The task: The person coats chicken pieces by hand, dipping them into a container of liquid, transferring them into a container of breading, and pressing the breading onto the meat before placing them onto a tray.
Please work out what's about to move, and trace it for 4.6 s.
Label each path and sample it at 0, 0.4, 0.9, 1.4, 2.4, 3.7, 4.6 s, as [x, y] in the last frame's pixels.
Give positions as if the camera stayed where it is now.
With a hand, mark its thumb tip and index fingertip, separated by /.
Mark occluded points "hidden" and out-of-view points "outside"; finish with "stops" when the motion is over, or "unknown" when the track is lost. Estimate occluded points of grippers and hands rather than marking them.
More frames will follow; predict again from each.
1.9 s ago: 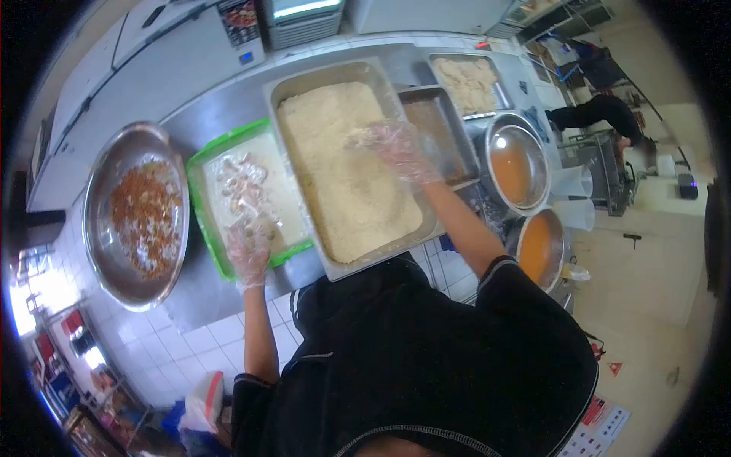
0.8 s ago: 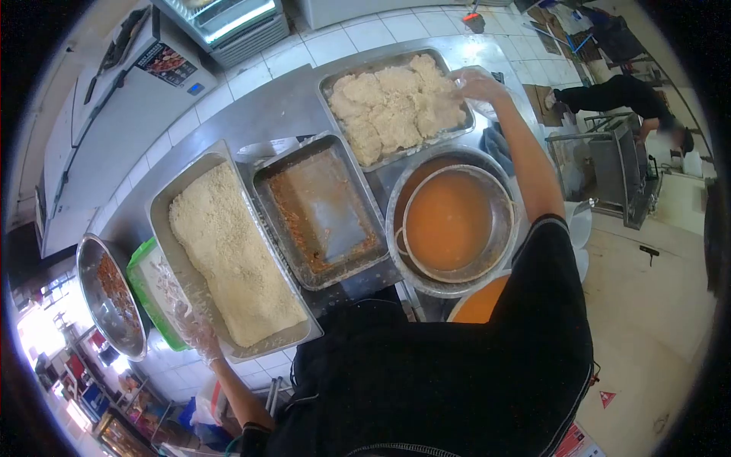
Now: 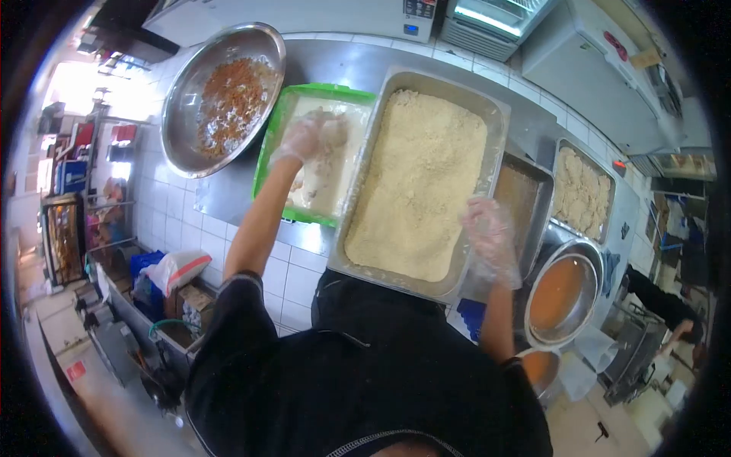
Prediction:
left hand: [326, 132]/[322, 117] [337, 123]/[335, 120] [333, 138]/[341, 126] [330, 136]/[334, 125] [323, 120]/[327, 113] [324, 133]/[325, 121] [320, 131]/[319, 123]
right hand: [465, 222]/[468, 219] [431, 245]/[436, 245] [450, 254]/[458, 247] [454, 248]/[461, 242] [439, 246]/[445, 239] [426, 239]/[430, 236] [385, 237]/[393, 236]

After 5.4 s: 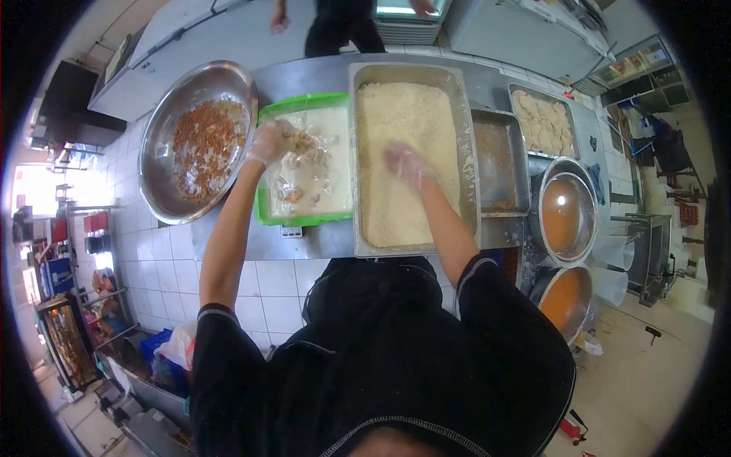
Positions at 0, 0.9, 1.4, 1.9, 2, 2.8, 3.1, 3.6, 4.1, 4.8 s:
chicken piece: [289, 137] [297, 144] [405, 122] [413, 150] [413, 150] [413, 150] [413, 150] hidden hidden hidden
left hand: [294, 137]/[284, 134] [308, 143]/[300, 143] [423, 128]/[412, 121] [329, 193]/[303, 148] [325, 206]/[283, 167] [304, 183]/[267, 157] [306, 189]/[283, 165] [318, 191]/[302, 174] [316, 188]/[313, 172] [319, 190]/[306, 172]
right hand: [397, 146]/[387, 146] [416, 157]/[398, 158] [465, 178]/[449, 178] [369, 163]/[371, 149] [364, 172]/[366, 159] [390, 189]/[382, 190] [419, 169]/[412, 174] [413, 214]/[439, 194] [411, 219]/[418, 224] [414, 214]/[411, 198]

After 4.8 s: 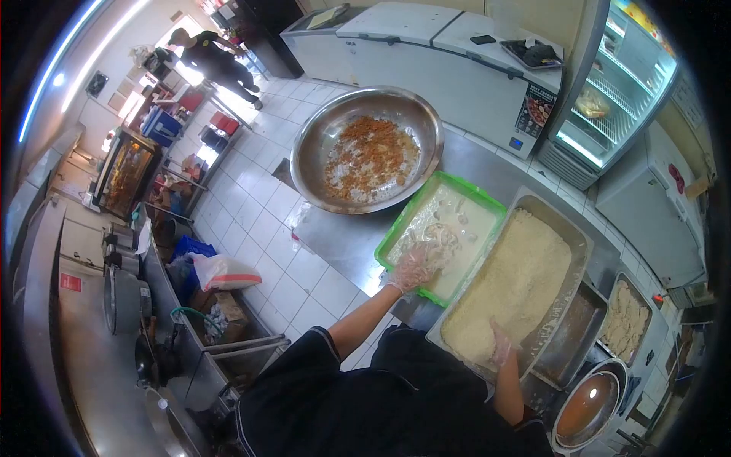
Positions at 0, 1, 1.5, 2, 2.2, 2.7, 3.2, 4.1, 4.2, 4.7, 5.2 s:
right hand: [486, 336]/[492, 321] [530, 305]/[525, 309] [523, 285]/[540, 277] [513, 281]/[532, 270] [534, 263]/[554, 256] [522, 264]/[540, 258] [511, 287]/[529, 278] [523, 267]/[540, 259] [514, 277]/[532, 268] [511, 297]/[530, 296] [503, 305]/[512, 285]

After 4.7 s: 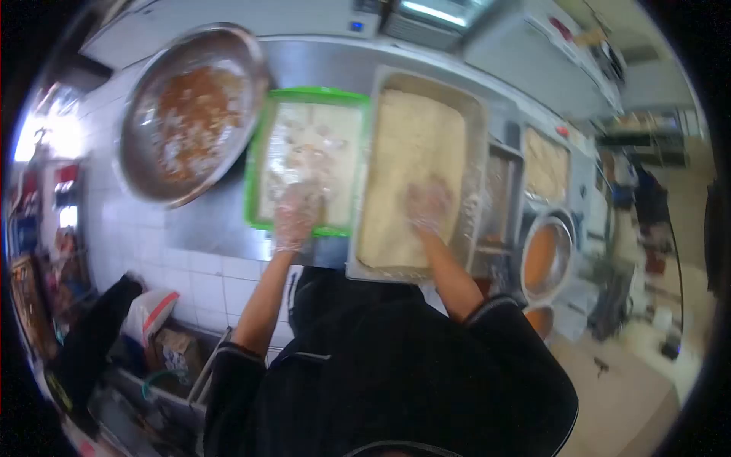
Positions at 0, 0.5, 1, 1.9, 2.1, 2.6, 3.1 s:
chicken piece: hidden [422, 189] [423, 193] [526, 171] [566, 164] [573, 179] hidden
right hand: [415, 188]/[437, 178] [410, 199]/[411, 174] [432, 198]/[427, 181] [530, 176]/[531, 160] [572, 172]/[575, 161] [577, 184]/[578, 174] [542, 186]/[538, 179]

